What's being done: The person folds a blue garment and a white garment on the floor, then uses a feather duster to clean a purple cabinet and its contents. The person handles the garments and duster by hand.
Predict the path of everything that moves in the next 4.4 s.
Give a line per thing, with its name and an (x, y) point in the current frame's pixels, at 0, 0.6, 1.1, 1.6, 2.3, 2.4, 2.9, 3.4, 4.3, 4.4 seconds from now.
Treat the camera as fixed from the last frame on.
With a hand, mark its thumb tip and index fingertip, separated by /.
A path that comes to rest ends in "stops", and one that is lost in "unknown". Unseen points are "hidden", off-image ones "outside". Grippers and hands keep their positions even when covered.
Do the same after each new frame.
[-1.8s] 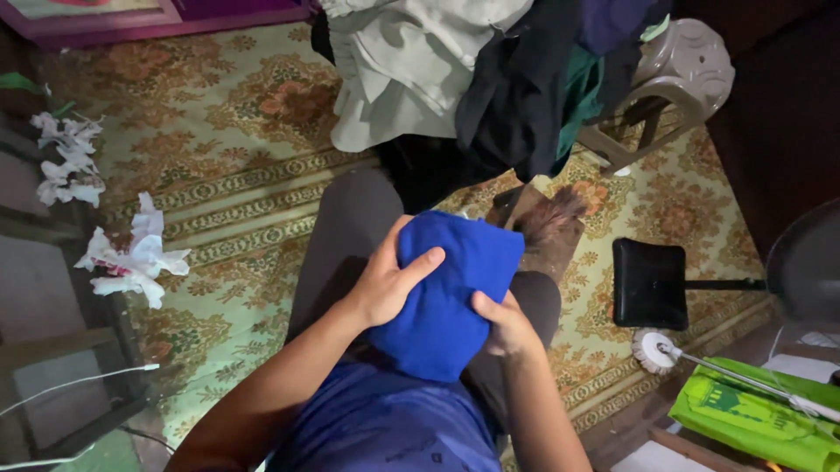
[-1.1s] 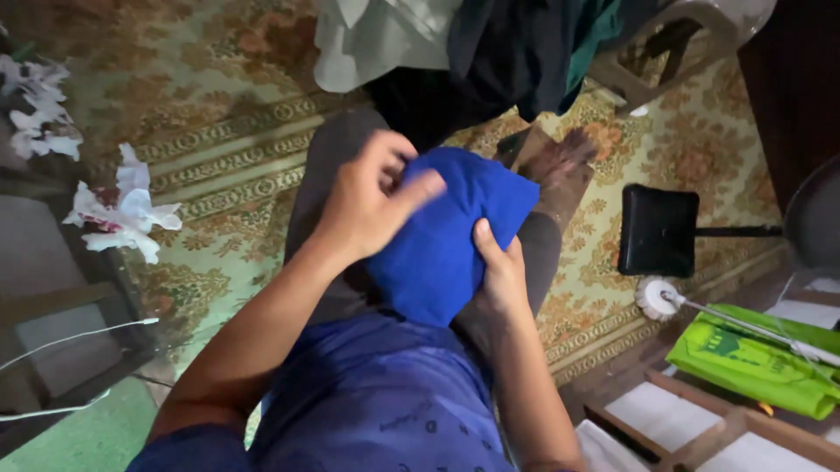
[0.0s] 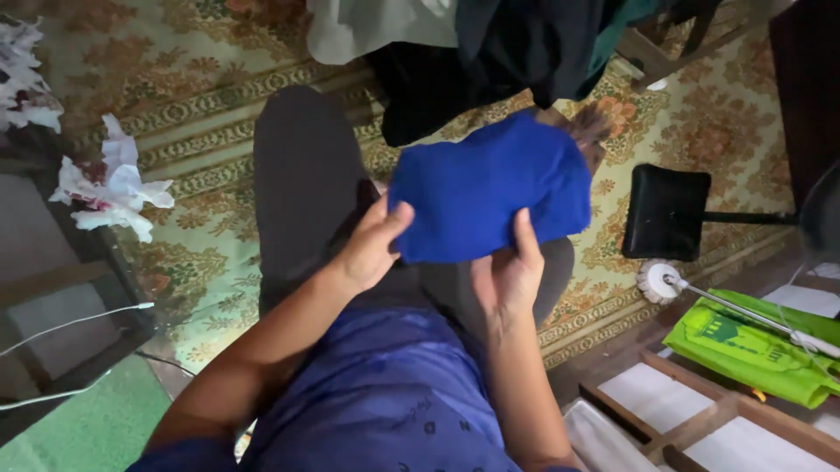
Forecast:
folded blue garment: (488, 187) (311, 230) (137, 422) (211, 332) (223, 423) outside (206, 428) (325, 289) (419, 246) (416, 255)
left hand: (410, 202)/(419, 185) (244, 249)/(222, 183) outside (190, 376)/(232, 356) outside/(71, 420) outside outside/(96, 381) (343, 312)/(358, 266) (413, 261)/(417, 230) (407, 267)/(414, 227)
right hand: (527, 205)/(508, 184) (417, 218)/(368, 214) (262, 333)/(208, 328) (320, 345)/(272, 326) (337, 357)/(260, 340) outside/(197, 383) (252, 444)/(211, 302) (332, 402)/(314, 303) (433, 280)/(464, 222) (428, 290)/(437, 236)

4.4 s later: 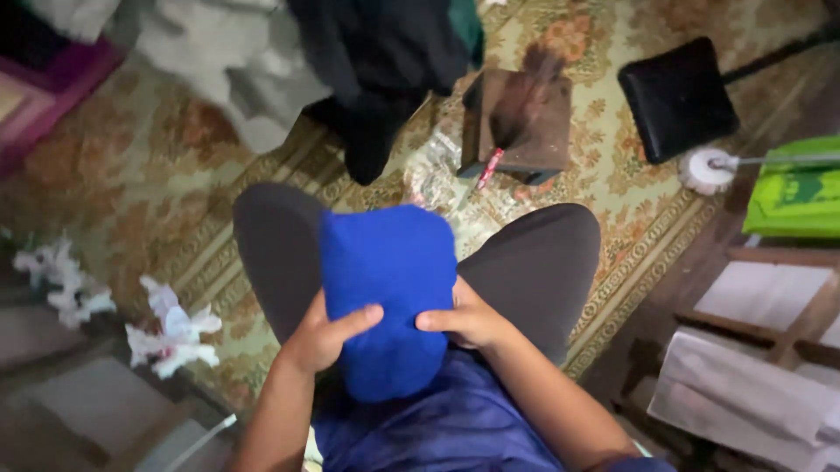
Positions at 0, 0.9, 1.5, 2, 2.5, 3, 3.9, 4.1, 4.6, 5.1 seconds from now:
folded blue garment: (390, 296) (479, 213) (416, 215) (356, 215) (376, 219) (420, 279) (418, 301) (413, 315) (459, 262) (426, 284)
left hand: (380, 314)/(374, 273) (397, 282)/(398, 239) (320, 255)/(347, 210) (315, 237)/(303, 209) (389, 236)/(366, 212) (401, 274)/(383, 222) (360, 309)/(354, 298) (357, 314)/(351, 312) (367, 252)/(362, 221) (415, 286)/(413, 237)
right hand: (417, 321)/(408, 266) (505, 241)/(508, 205) (476, 238)/(466, 206) (480, 212)/(493, 219) (382, 241)/(401, 163) (444, 302)/(425, 242) (445, 305)/(424, 260) (447, 319)/(421, 275) (484, 268)/(481, 238) (453, 280)/(437, 250)

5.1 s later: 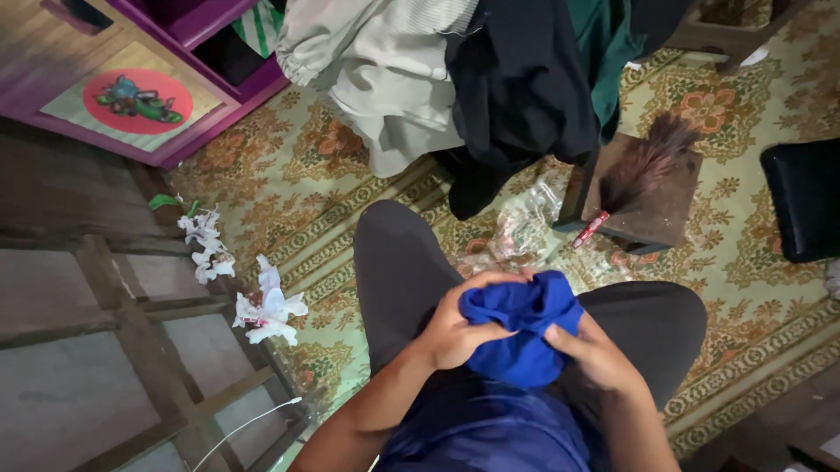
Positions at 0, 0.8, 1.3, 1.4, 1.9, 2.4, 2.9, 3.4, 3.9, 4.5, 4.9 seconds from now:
folded blue garment: (522, 328) (505, 280) (511, 318) (514, 313) (509, 294) (505, 315) (481, 342) (457, 307) (340, 170) outside outside
left hand: (517, 327)/(525, 281) (495, 277)/(497, 261) (505, 282)/(506, 278) (516, 271)/(496, 248) (521, 292)/(501, 268) (515, 285)/(513, 274) (446, 380)/(445, 296) (417, 364)/(412, 316) (263, 223)/(276, 179) outside outside
right hand: (548, 330)/(534, 297) (486, 323)/(514, 272) (547, 301)/(536, 297) (552, 293)/(545, 287) (562, 265)/(554, 259) (508, 332)/(576, 249) (524, 276)/(523, 286) (529, 301)/(519, 286) (445, 177)/(449, 149) outside outside

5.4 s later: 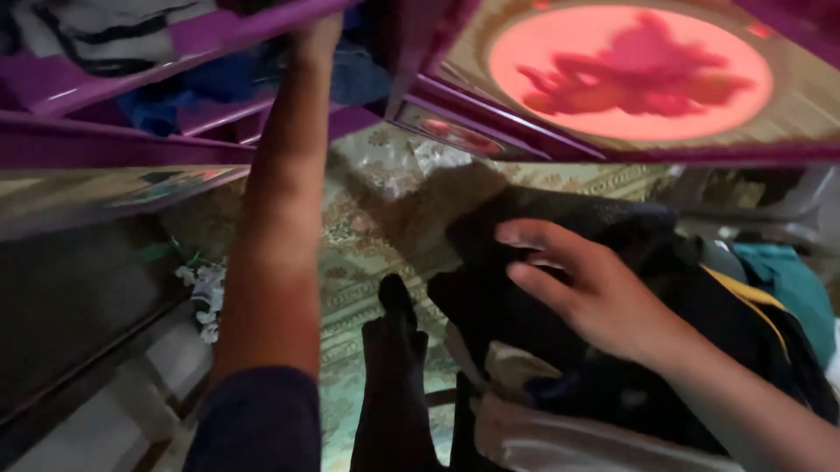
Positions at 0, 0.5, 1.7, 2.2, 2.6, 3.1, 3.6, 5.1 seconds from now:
brown feather duster with red handle: hidden hidden (640, 353) (802, 454) (729, 469) outside (659, 257) (331, 261)
left hand: (343, 72)/(295, 44) outside/(813, 459) unknown
right hand: (514, 272)/(502, 233) outside (590, 390)/(587, 388) outside outside (819, 379)/(819, 335) (743, 309)/(735, 285) (392, 334)/(395, 303)

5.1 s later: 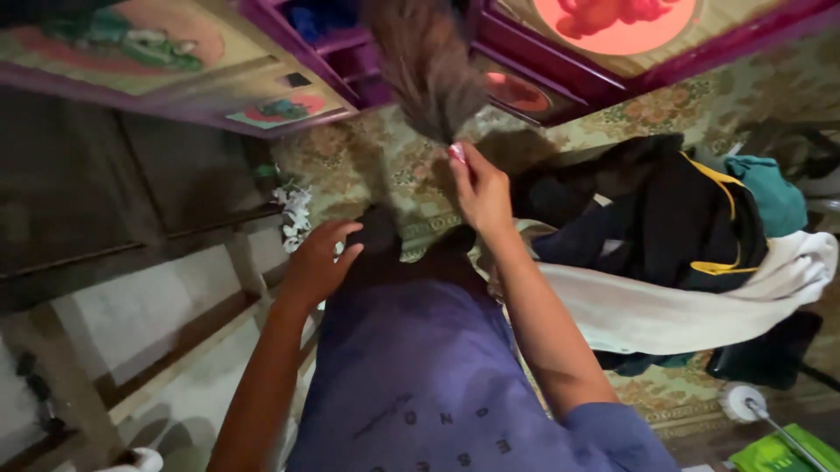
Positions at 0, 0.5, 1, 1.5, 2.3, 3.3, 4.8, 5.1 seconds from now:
brown feather duster with red handle: (427, 72) outside (320, 117) (346, 136) (352, 96) (359, 64) (481, 61) (211, 5)
left hand: (360, 247)/(360, 225) (307, 120)/(310, 101) (294, 115)/(299, 101) (354, 177)/(352, 192) (328, 103)/(323, 114) (335, 108)/(329, 101) (347, 181)/(347, 148) (258, 102)/(244, 70)
right hand: (453, 160)/(457, 141) (361, 95)/(367, 70) (365, 176)/(375, 169) (331, 183)/(335, 183) (423, 260)/(428, 261) (443, 234)/(448, 231) (354, 143)/(362, 155) (360, 80)/(352, 42)

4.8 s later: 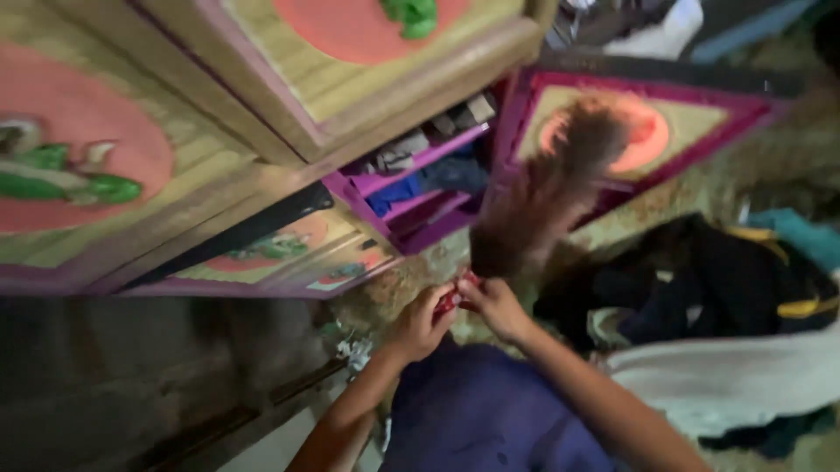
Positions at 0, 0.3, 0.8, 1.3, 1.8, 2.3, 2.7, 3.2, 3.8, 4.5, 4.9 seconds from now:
brown feather duster with red handle: (538, 197) (349, 206) (159, 203) (109, 164) (202, 275) (219, 156) (342, 87) (335, 121) (344, 128) (322, 129) (175, 119)
left hand: (455, 307)/(449, 281) (384, 261)/(371, 241) (297, 268)/(283, 255) (237, 276)/(220, 267) (219, 281)/(197, 276) (202, 281)/(182, 275) outside (4, 225)/outside outside outside (117, 233)/(124, 250)
right hand: (451, 277)/(454, 286) (455, 229)/(448, 206) (307, 177)/(305, 151) (265, 169)/(262, 141) (320, 201)/(332, 189) (367, 191)/(385, 178) (443, 191)/(460, 197) (436, 207)/(456, 212) (443, 209)/(465, 219) (429, 204)/(445, 212) (343, 167)/(350, 148)

